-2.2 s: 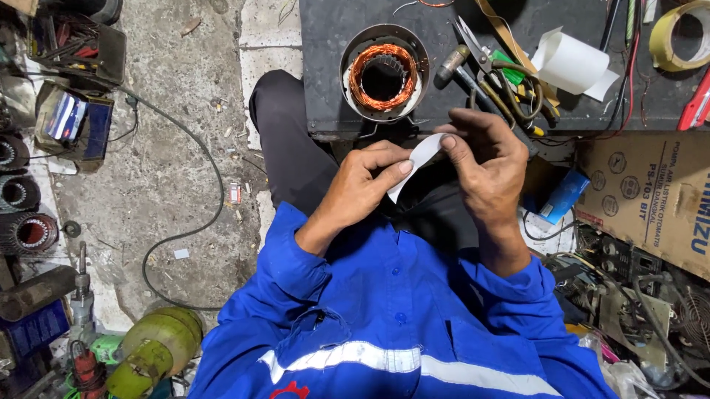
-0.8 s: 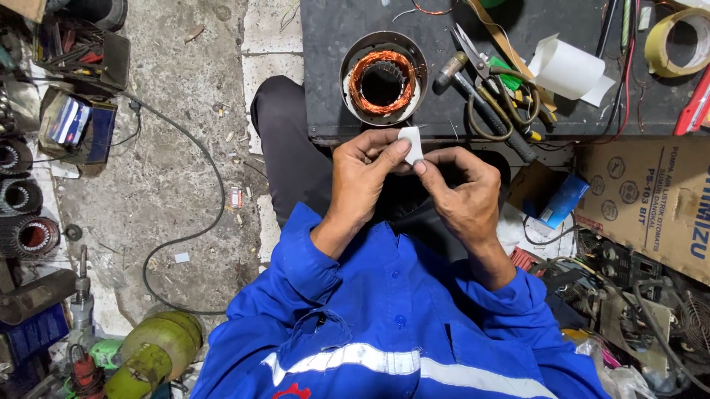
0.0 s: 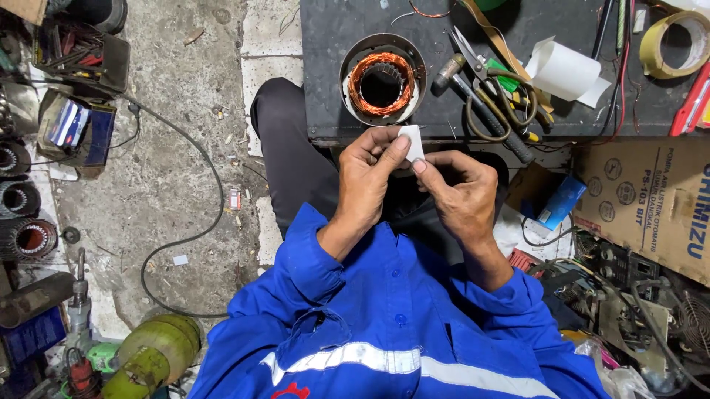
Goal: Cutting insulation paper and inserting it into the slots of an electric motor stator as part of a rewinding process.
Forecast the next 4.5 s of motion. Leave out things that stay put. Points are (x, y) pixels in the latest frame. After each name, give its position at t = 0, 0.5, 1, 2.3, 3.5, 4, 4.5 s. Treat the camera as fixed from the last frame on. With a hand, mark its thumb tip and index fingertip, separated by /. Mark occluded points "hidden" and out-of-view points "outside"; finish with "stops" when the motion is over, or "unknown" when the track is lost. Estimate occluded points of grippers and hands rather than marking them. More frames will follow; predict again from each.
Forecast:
small white insulation paper piece: (412, 143) (417, 165) (429, 162) (380, 110) (389, 113) stops
large metal scissors: (488, 82) (488, 82) (488, 82) (498, 95) (430, 167) stops
left hand: (408, 137)/(406, 130) (422, 149)/(418, 143) (432, 160)/(428, 151) (378, 112)/(376, 108) (390, 118)/(387, 108) stops
right hand: (415, 159)/(420, 160) (427, 143)/(427, 141) (446, 139)/(442, 143) (490, 136)/(503, 100) (414, 184)/(444, 184) stops

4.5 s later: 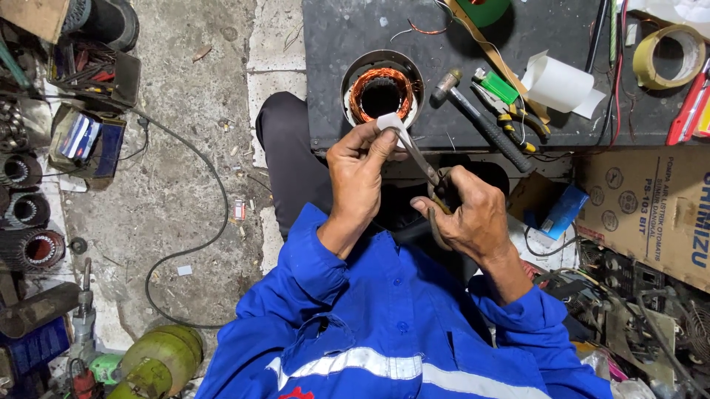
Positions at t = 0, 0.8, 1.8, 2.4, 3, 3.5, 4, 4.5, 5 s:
small white insulation paper piece: (390, 125) (389, 125) (398, 133) (404, 141) (417, 145) (430, 153) (409, 166) (412, 154) (423, 167)
large metal scissors: (432, 177) (430, 177) (428, 177) (431, 178) (437, 177) (445, 180) (524, 95) (507, 66) (516, 69)
left hand: (392, 131)/(389, 122) (391, 130)/(389, 125) (396, 124)/(392, 118) (405, 131)/(402, 125) (412, 135)/(411, 129) (426, 140)/(425, 136) (409, 158)/(412, 156) (406, 160)/(398, 147) (418, 166)/(414, 158)
right hand: (414, 194)/(443, 194) (415, 195)/(447, 201) (410, 196)/(438, 195) (411, 195)/(442, 195) (417, 194)/(448, 199) (422, 192)/(453, 197) (508, 116)/(538, 122) (489, 95)/(497, 83) (421, 174)/(419, 157)

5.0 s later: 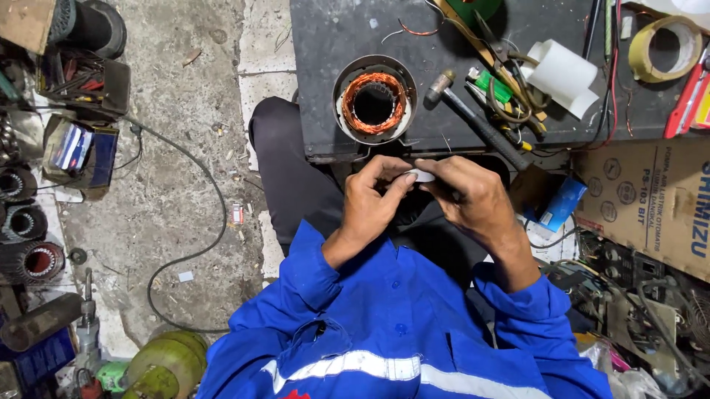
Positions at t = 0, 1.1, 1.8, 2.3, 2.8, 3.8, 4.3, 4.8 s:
small white insulation paper piece: (419, 175) (451, 178) (463, 177) hidden hidden hidden hidden hidden
left hand: (414, 174)/(410, 165) (389, 114)/(389, 114) (385, 120)/(392, 116) (379, 117)/(390, 94) (373, 125)/(394, 105) (378, 126)/(376, 131) stops
right hand: (418, 182)/(414, 166) (450, 188)/(462, 168) (463, 170)/(468, 158) (412, 143)/(410, 127) (403, 132)/(398, 129) (401, 146)/(397, 141) (411, 152)/(407, 130) (404, 117)/(405, 119)

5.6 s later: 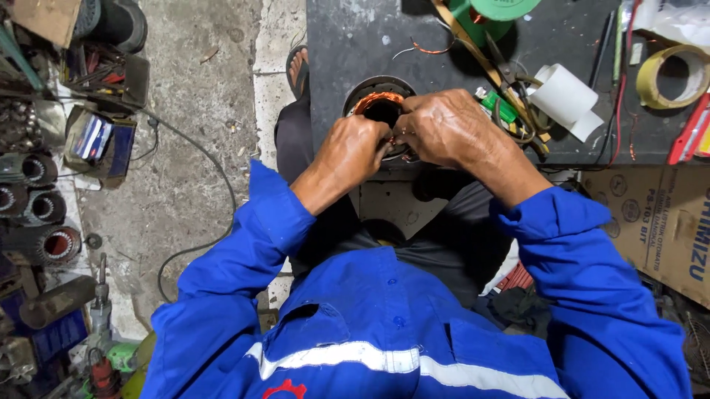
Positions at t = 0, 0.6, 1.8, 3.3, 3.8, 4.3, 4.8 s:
small white insulation paper piece: hidden hidden (459, 149) (459, 154) (435, 169) (455, 127) (438, 165)
motor stator with copper windings in metal housing: (382, 117) (381, 118) (384, 120) (384, 122) (387, 120) (392, 127) (399, 129)
left hand: (379, 145)/(382, 146) (386, 147)/(385, 139) (394, 148)/(400, 135) (370, 105)/(369, 62) (387, 117)/(408, 73) (377, 119)/(376, 83) (405, 164)/(398, 118)
right hand: (406, 137)/(414, 137) (414, 136)/(414, 103) (468, 153)/(467, 139) (466, 148)/(456, 139) (436, 158)/(428, 157) (456, 125)/(448, 126) (443, 147)/(447, 150)

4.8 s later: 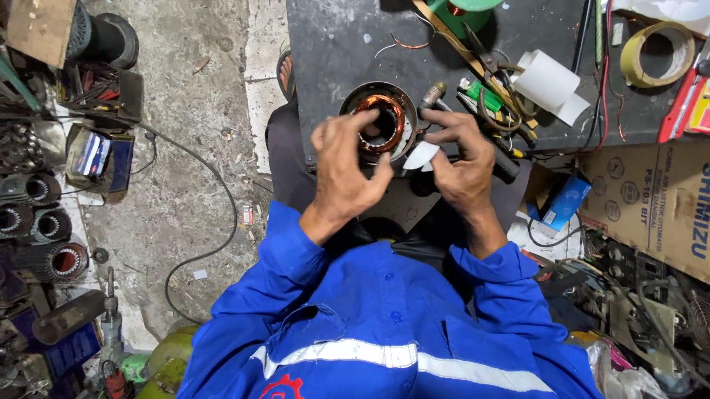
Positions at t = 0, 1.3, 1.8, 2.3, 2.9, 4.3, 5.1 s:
small white insulation paper piece: (420, 156) (450, 133) (441, 134) (447, 127) (453, 143) (408, 125) (399, 116)
left hand: (388, 158)/(376, 112) (393, 140)/(397, 88) (394, 140)/(404, 89) (388, 140)/(399, 108) (395, 143)/(403, 110) (394, 142)/(396, 121) (390, 141)/(385, 112)
right hand: (424, 138)/(428, 140) (454, 116)/(454, 108) (443, 115)/(443, 109) (448, 109)/(451, 102) (459, 127)/(456, 124) (421, 107)/(421, 99) (414, 117)/(420, 108)

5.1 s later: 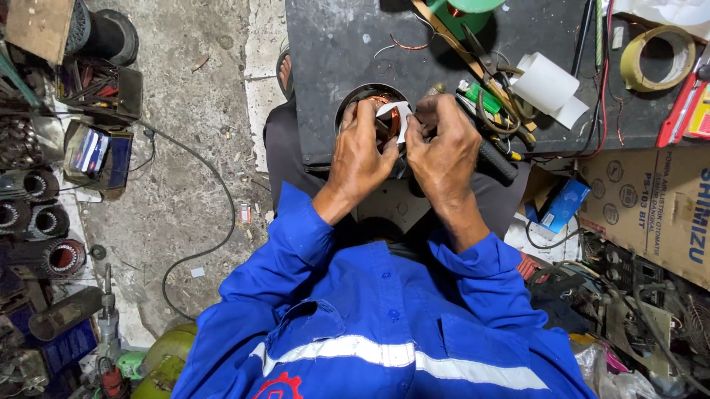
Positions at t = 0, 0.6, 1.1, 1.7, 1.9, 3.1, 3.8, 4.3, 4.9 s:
small white insulation paper piece: (397, 116) (391, 121) (389, 120) (375, 107) (385, 109) (378, 101) (376, 99) stops
left hand: (388, 141)/(383, 113) (389, 145)/(381, 152) (389, 143)/(381, 149) (352, 107)/(349, 107) (383, 82)/(374, 110) (365, 91)/(359, 96) (367, 118)/(363, 98) (374, 120)/(352, 102) (369, 125)/(353, 105)
right hand: (412, 118)/(419, 109) (406, 121)/(404, 115) (397, 115)/(396, 108) (395, 106)/(400, 106) (391, 108)/(396, 105) (393, 103)/(399, 104) (387, 105)/(394, 109) (374, 94)/(381, 92) (380, 100)/(377, 97)

